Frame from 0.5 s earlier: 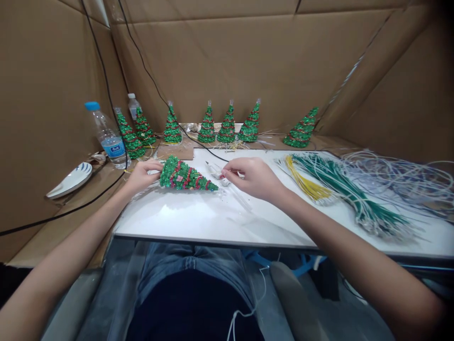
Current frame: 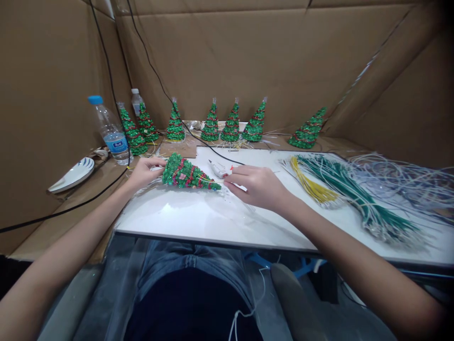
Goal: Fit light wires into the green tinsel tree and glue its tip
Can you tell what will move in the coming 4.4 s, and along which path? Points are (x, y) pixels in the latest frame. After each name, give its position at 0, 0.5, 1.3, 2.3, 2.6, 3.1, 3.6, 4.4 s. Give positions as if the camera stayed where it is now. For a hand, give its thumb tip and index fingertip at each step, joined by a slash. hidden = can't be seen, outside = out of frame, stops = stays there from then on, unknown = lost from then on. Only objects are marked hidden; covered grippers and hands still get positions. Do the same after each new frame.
yellow light wire: (210, 180) (210, 179) (205, 177) (208, 179) (209, 179) (203, 177) stops
left hand: (169, 170)/(171, 167) (169, 171)/(171, 169) (172, 173)/(173, 172) (175, 178)/(174, 181) (175, 179)/(174, 182) (176, 179)/(175, 182) (177, 179)/(176, 182) (179, 179)/(181, 179)
right hand: (227, 182)/(227, 187) (226, 180)/(228, 185) (215, 176)/(217, 182) (207, 176)/(203, 178) (220, 181)/(220, 183) (209, 178)/(210, 180) (207, 177)/(205, 175) (208, 174)/(208, 178)

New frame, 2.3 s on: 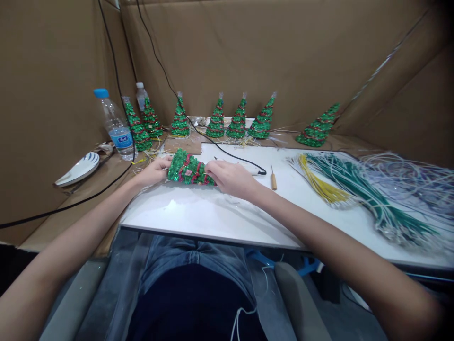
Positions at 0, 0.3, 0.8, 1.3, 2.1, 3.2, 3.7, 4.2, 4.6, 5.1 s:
left hand: (181, 175)/(180, 178) (181, 175)/(179, 178) (182, 175)/(180, 179) (182, 175)/(181, 178) (185, 175)/(187, 176) (186, 174)/(186, 174) (188, 175)/(191, 175) unknown
right hand: (213, 173)/(209, 175) (227, 179)/(227, 181) (215, 175)/(216, 177) (213, 174)/(211, 172) (214, 171)/(214, 175) (217, 173)/(215, 177) stops

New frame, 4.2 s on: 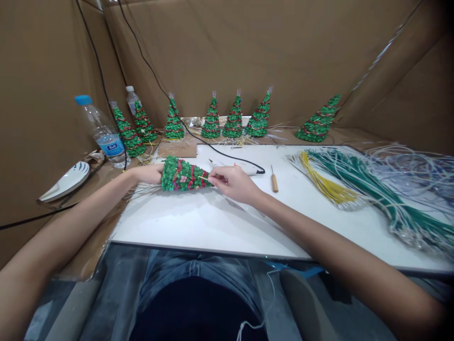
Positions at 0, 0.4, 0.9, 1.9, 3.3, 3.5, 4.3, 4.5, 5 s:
right hand: (211, 179)/(211, 185) (211, 179)/(211, 185) (210, 180)/(211, 185) (212, 182)/(211, 186) (204, 181)/(202, 183) (203, 181)/(201, 181) (200, 179)/(196, 171) (198, 180)/(191, 171) (193, 185)/(191, 177)

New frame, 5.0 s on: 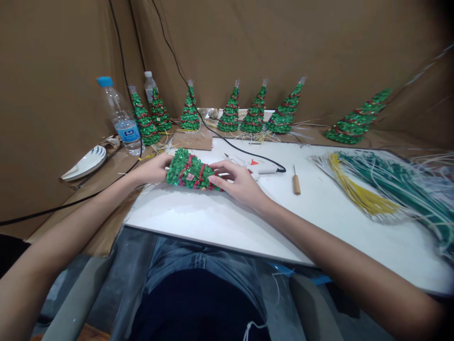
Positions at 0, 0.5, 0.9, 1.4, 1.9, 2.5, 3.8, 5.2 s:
white hot glue gun: (254, 168) (254, 168) (254, 168) (254, 168) (254, 168) (253, 168) (265, 166) (257, 169)
right hand: (209, 178)/(207, 170) (208, 177)/(208, 171) (207, 177)/(210, 173) (208, 178)/(210, 172) (207, 178)/(210, 172) (248, 167)/(239, 159) (254, 170)/(270, 171) (254, 173)/(262, 174)

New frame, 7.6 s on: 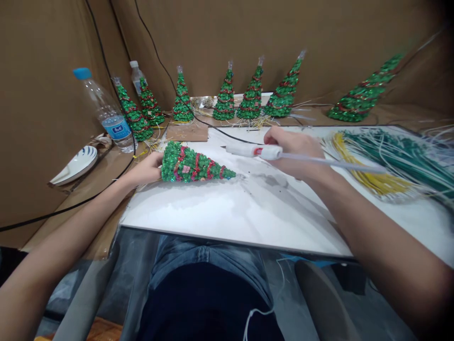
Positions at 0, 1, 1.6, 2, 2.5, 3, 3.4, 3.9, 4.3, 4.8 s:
green tinsel tree with red garland: (191, 166) (191, 167) (197, 174) stops
wooden-handled awl: hidden (299, 162) (289, 225) (258, 223) (252, 222) (252, 222) (252, 221) (235, 228) (231, 228) (231, 227)
left hand: (182, 179)/(186, 168) (182, 177)/(187, 168) (186, 184)/(191, 176) (187, 185)/(193, 173) (167, 161)/(178, 149) (175, 165)/(183, 148) (176, 165)/(182, 148) (179, 168)/(182, 149) stops
right hand: (261, 153)/(266, 147) (298, 164)/(301, 153) (256, 199)/(256, 201) (237, 205)/(245, 211) (234, 208)/(241, 213) (234, 207)/(240, 212) (233, 206)/(241, 212) (224, 211)/(226, 218) (222, 211)/(222, 222) (221, 211)/(221, 220)

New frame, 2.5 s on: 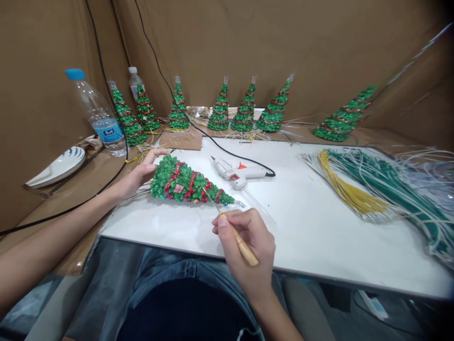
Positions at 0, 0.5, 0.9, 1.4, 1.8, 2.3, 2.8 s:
wooden-handled awl: (238, 239) (237, 238) (237, 237) (220, 244) stops
left hand: (156, 168)/(169, 156) (164, 173)/(174, 156) (165, 173)/(173, 155) (167, 177)/(173, 156) stops
right hand: (221, 222)/(227, 228) (220, 221)/(226, 227) (220, 220)/(226, 227) (211, 225)/(211, 233) (208, 225)/(207, 237) stops

